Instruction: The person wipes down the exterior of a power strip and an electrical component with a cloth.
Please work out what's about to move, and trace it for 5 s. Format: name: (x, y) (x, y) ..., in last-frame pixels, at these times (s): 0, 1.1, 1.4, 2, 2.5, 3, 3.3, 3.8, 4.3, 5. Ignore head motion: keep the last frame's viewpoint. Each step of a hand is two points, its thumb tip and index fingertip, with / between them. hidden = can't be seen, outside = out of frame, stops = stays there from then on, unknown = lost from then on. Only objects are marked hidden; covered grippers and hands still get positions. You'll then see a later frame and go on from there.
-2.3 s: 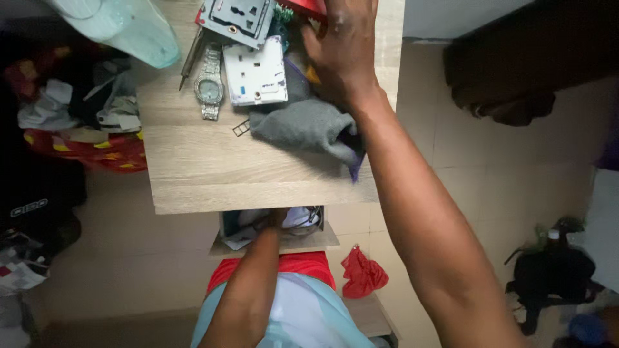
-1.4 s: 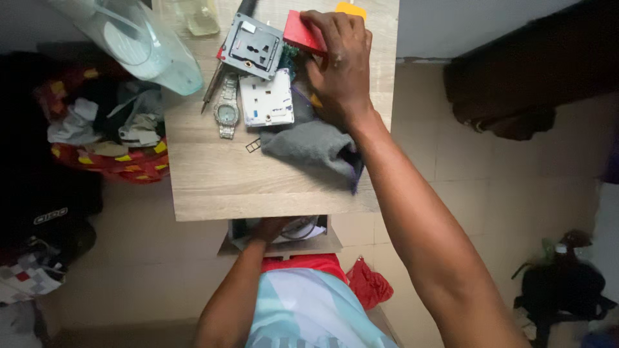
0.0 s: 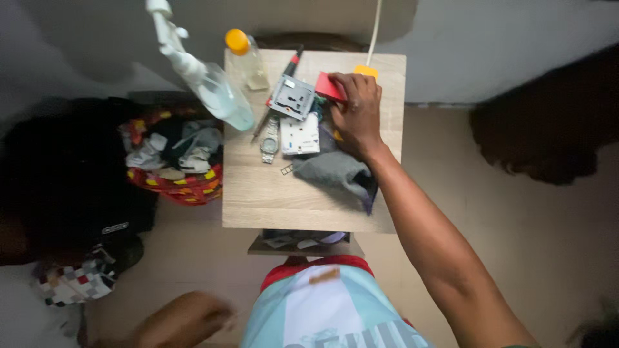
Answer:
red cleaning brush: (331, 87) (339, 85) (339, 85) (372, 107) (380, 69) (380, 99) (386, 78) (329, 83) (322, 83) (303, 96)
long orange-handled screwdriver: (308, 282) (374, 93) (376, 91) (325, 3) stops
yellow power strip: (364, 77) (364, 77) (364, 77) (350, 85) (348, 64) (355, 44) outside stops
left hand: (227, 319)/(224, 323) (325, 177)/(318, 173) (325, 182)/(317, 173) (345, 151)/(350, 133) (347, 140)/(358, 114) (347, 153)/(356, 135) (307, 121)/(301, 102) (295, 106)/(288, 74) (301, 112)/(295, 79) (276, 96)/(301, 90)
right hand: (336, 106)/(332, 77) (332, 98)/(343, 68) (334, 97)/(344, 69) (363, 118)/(384, 99) (370, 87)/(390, 61) (376, 114)/(391, 92) (380, 86)/(397, 66) (324, 101)/(336, 68) (315, 108)/(322, 75) (298, 115)/(307, 81)

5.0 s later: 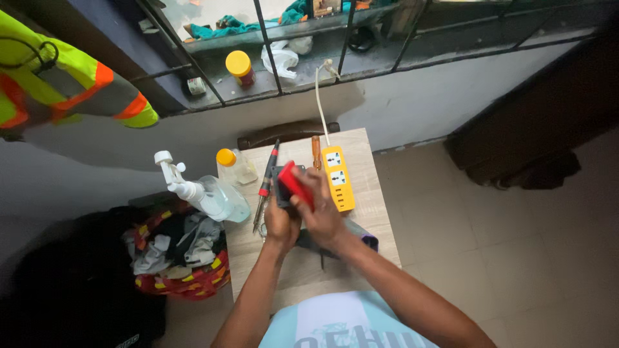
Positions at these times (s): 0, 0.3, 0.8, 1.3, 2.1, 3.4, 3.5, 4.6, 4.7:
red cleaning brush: (295, 184) (289, 182) (315, 182) (319, 193) hidden hidden hidden hidden hidden
dark grey wall socket: (283, 187) (280, 193) (282, 186) (288, 178) (288, 192) (283, 174) (291, 181) (296, 178) (301, 183)
grey cloth with purple trim: (346, 239) (346, 239) (346, 239) (336, 236) (294, 181) (293, 187) (305, 174) (298, 186) (320, 169)
left hand: (271, 184)/(291, 172) (261, 185)/(288, 170) (261, 179)/(283, 164) (258, 171)/(288, 157) (274, 178)/(302, 165) (267, 172)/(287, 157) (270, 172)/(289, 159) (272, 174)/(286, 164) (275, 174)/(289, 167)
right hand: (294, 199)/(295, 171) (288, 205)/(283, 179) (318, 196)/(323, 173) (351, 245)/(347, 228) (293, 189)/(289, 167) (297, 198)/(287, 172) (296, 186)/(295, 159) (308, 195)/(294, 173) (319, 177)/(310, 154)

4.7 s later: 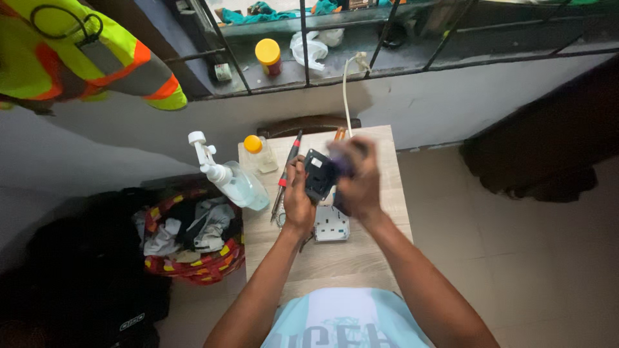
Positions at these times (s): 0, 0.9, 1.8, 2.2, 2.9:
dark grey wall socket: (318, 175) (299, 165) (314, 173) stops
grey cloth with purple trim: (343, 161) (312, 175) (322, 161) (340, 176) (337, 166)
left hand: (293, 165)/(307, 158) (277, 159)/(303, 151) (296, 162)/(311, 152) (294, 154)/(309, 153) (329, 171)/(318, 157)
right hand: (337, 171)/(330, 147) (305, 198)/(295, 181) (327, 158)/(322, 143) (334, 170)/(338, 149) (351, 177)/(336, 148)

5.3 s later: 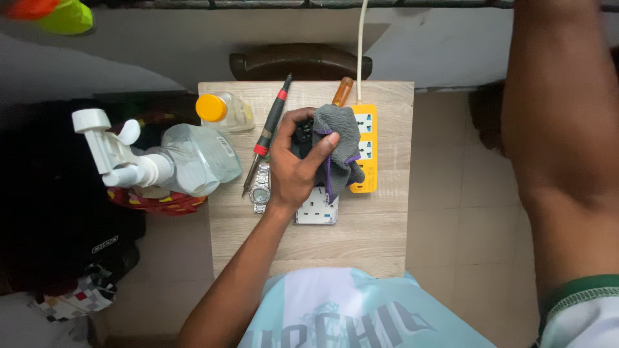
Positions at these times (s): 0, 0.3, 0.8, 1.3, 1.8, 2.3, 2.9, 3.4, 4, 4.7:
dark grey wall socket: (304, 138) (304, 137) (307, 138) (305, 138) (327, 168) (311, 170) (309, 174) (317, 169) (314, 183) (313, 186)
grey cloth with purple trim: (338, 147) (337, 145) (341, 149) (338, 141) (356, 154) (333, 177) (342, 154) (354, 170) (354, 179) (352, 184)
left hand: (335, 140)/(322, 118) (335, 140)/(320, 116) (339, 141)/(323, 118) (325, 130)/(318, 111) (326, 154)/(329, 139) (297, 160)/(317, 142) (283, 160)/(305, 150) (310, 163)/(319, 150) (314, 171)/(322, 167) (315, 175)/(324, 168)

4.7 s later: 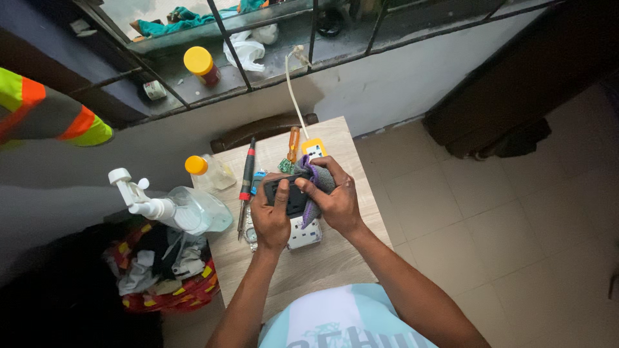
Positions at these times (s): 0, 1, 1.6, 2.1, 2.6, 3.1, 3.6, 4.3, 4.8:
left hand: (285, 185)/(292, 181) (277, 182)/(292, 188) (278, 185)/(294, 190) (268, 181)/(286, 182) (270, 180)/(286, 183) (268, 176)/(285, 180) (268, 178)/(284, 181) (282, 181)/(289, 183) (282, 182)/(290, 184)
right hand: (300, 184)/(307, 171) (288, 194)/(297, 181) (289, 196)/(300, 187) (288, 200)/(304, 180) (287, 191)/(304, 187) (286, 193)/(299, 177) (283, 194)/(297, 188) (289, 193)/(302, 190) (290, 194)/(300, 188)

